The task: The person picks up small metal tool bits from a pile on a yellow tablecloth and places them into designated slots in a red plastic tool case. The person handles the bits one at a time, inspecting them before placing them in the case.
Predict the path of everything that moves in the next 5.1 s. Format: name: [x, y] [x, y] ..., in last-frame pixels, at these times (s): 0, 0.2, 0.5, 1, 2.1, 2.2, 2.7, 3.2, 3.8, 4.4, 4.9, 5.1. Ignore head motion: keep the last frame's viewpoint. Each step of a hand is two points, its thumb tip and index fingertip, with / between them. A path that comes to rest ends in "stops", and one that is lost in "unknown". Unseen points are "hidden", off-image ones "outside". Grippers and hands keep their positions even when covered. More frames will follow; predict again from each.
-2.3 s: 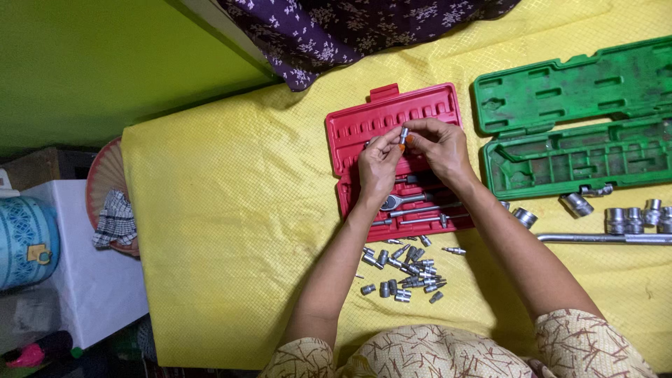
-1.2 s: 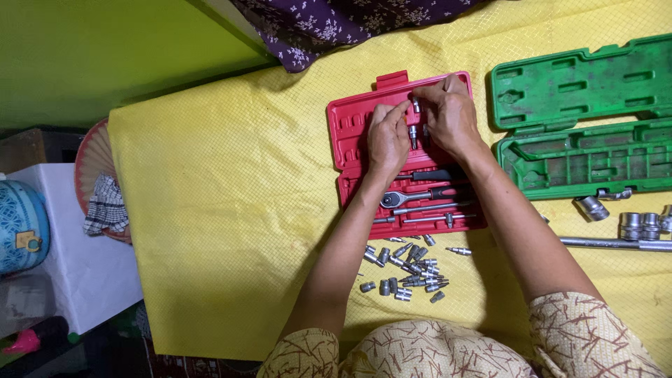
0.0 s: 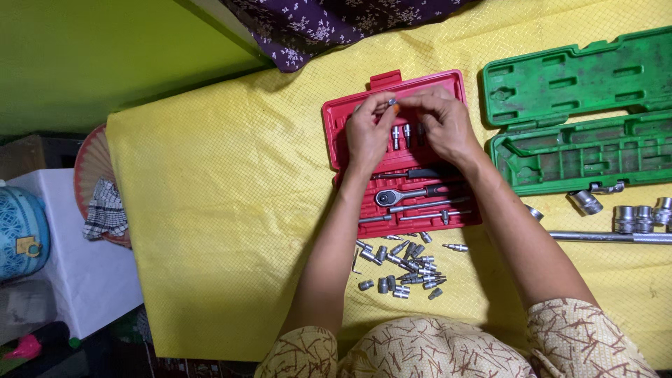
small chrome bit socket: [392, 103] [376, 128] [359, 142] [362, 152] stops
small chrome bit socket: [457, 247] [457, 247] [457, 247] [457, 247] [457, 247] [457, 247] [450, 245] [445, 243] [419, 269] [420, 273] stops
left hand: [395, 108]/[393, 95] [376, 137]/[377, 125] [359, 147]/[357, 138] [361, 149]/[361, 143] [352, 172]/[358, 164] [363, 183]/[370, 176] [393, 236]/[398, 230] [410, 264]/[415, 255] [415, 272]/[415, 257] [414, 281]/[412, 274] [414, 281]/[412, 279] [412, 275]/[410, 275]
right hand: [424, 116]/[403, 101] [418, 132]/[394, 119] [409, 143]/[384, 130] [387, 143]/[373, 133] [422, 171]/[403, 160] [428, 184]/[410, 171] [448, 235]/[445, 228] [448, 245]/[447, 237] [431, 262]/[427, 254] [434, 256]/[433, 256] [425, 266]/[425, 268] [428, 261]/[427, 264]

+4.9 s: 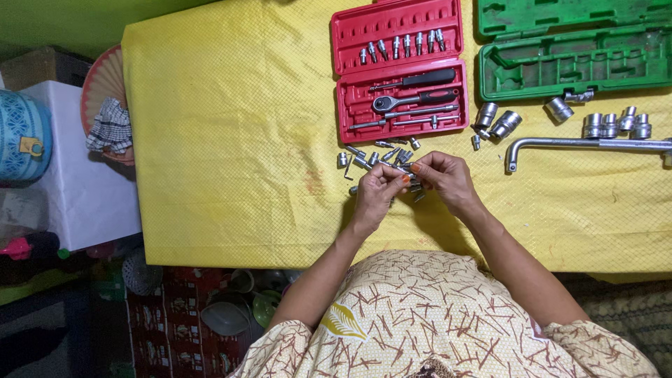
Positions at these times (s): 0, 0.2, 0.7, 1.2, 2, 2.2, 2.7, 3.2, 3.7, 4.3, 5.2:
left hand: [405, 177]/[403, 176] [403, 175]/[401, 177] [400, 175]/[402, 168] [399, 166]/[401, 178] [395, 165]/[396, 170] [398, 168]/[401, 175] [406, 173]/[413, 171] [414, 183]/[417, 174] [403, 174]/[405, 164] stops
right hand: [416, 166]/[415, 170] [418, 162]/[417, 167] [417, 170]/[411, 165] [419, 164]/[415, 166] [417, 167]/[413, 157] [419, 165]/[417, 160] [430, 155]/[422, 162] [426, 157]/[419, 163] [420, 166]/[413, 166] [416, 176]/[416, 166] [418, 175]/[415, 167]

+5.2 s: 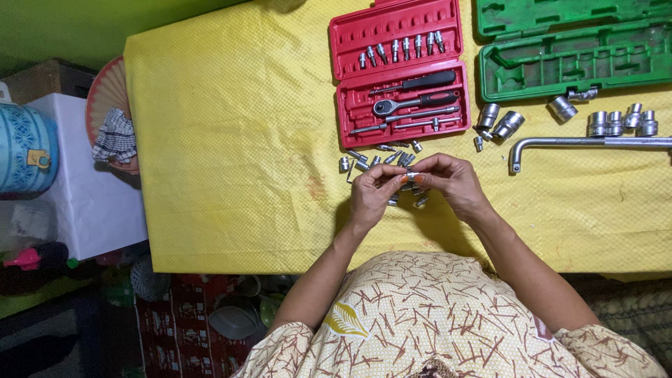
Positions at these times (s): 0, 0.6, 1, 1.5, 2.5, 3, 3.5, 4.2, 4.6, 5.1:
left hand: [403, 179]/[405, 171] [399, 179]/[402, 172] [401, 179]/[403, 173] [402, 180]/[402, 174] [399, 176]/[398, 170] [394, 174]/[391, 169] [396, 175]/[393, 170] [403, 178]/[404, 170] stops
right hand: [418, 177]/[415, 170] [418, 178]/[416, 170] [414, 177]/[415, 166] [415, 171]/[414, 162] [426, 165]/[414, 156] [429, 165]/[407, 155] [417, 173]/[411, 160] [422, 164]/[416, 162] [420, 168]/[416, 164] [415, 171]/[415, 163]

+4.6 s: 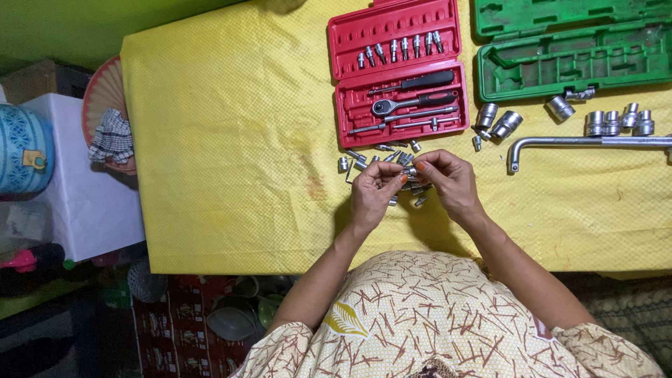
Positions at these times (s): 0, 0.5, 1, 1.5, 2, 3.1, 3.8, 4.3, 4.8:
small chrome bit socket: [410, 172] [408, 170] [412, 169] [409, 171] [404, 176] [400, 172] [402, 168] [386, 129] [360, 70]
left hand: [403, 178]/[402, 170] [401, 178]/[402, 170] [402, 177]/[404, 170] [404, 176]/[404, 168] [397, 175]/[396, 167] [392, 167]/[399, 163] [394, 165]/[394, 160] [379, 135]/[378, 120] [348, 92]/[352, 64]
right hand: [419, 166]/[415, 163] [415, 169]/[414, 162] [424, 164]/[417, 157] [415, 173]/[413, 161] [413, 178]/[412, 169] [409, 175]/[408, 169] [410, 173]/[408, 160] [397, 132]/[391, 117] [371, 74]/[366, 68]

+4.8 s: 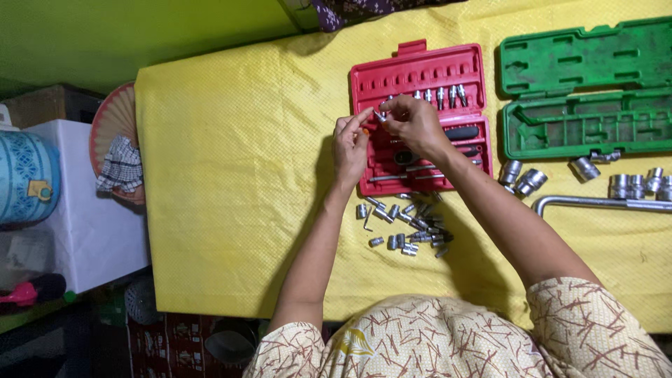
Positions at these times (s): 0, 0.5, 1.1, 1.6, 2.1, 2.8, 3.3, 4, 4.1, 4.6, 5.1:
short chrome socket: [508, 192] [508, 192] [508, 192] [508, 192] [508, 192] [508, 192] [505, 200] [479, 201] [468, 207] [435, 231] [442, 244]
left hand: [365, 134]/[371, 108] [360, 126]/[371, 104] [376, 128]/[367, 112] [363, 119]/[365, 109] [365, 112]/[371, 103] [376, 140]/[383, 130] [412, 204]/[421, 198] [442, 222]/[451, 212] [441, 222]/[447, 212] [428, 230]/[431, 220] [438, 246]/[436, 235]
right hand: [389, 117]/[384, 111] [378, 114]/[378, 110] [396, 113]/[390, 107] [397, 117]/[385, 112] [396, 119]/[383, 114] [441, 143]/[432, 137] [506, 195]/[507, 189] [481, 201]/[488, 197] [471, 208]/[470, 206] [443, 221]/[439, 219] [448, 230]/[446, 227]

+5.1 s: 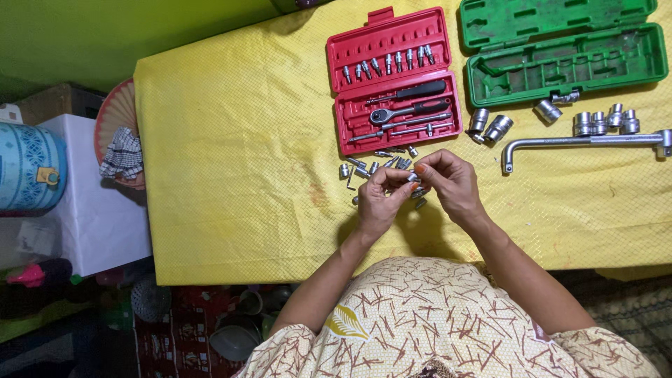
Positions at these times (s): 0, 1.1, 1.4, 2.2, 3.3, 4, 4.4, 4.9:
left hand: [412, 186]/[409, 176] [411, 187]/[408, 176] [408, 181]/[409, 176] [411, 183]/[410, 176] [412, 179]/[412, 179] [412, 184]/[412, 174] [410, 184]/[409, 175] [408, 176]/[413, 162]

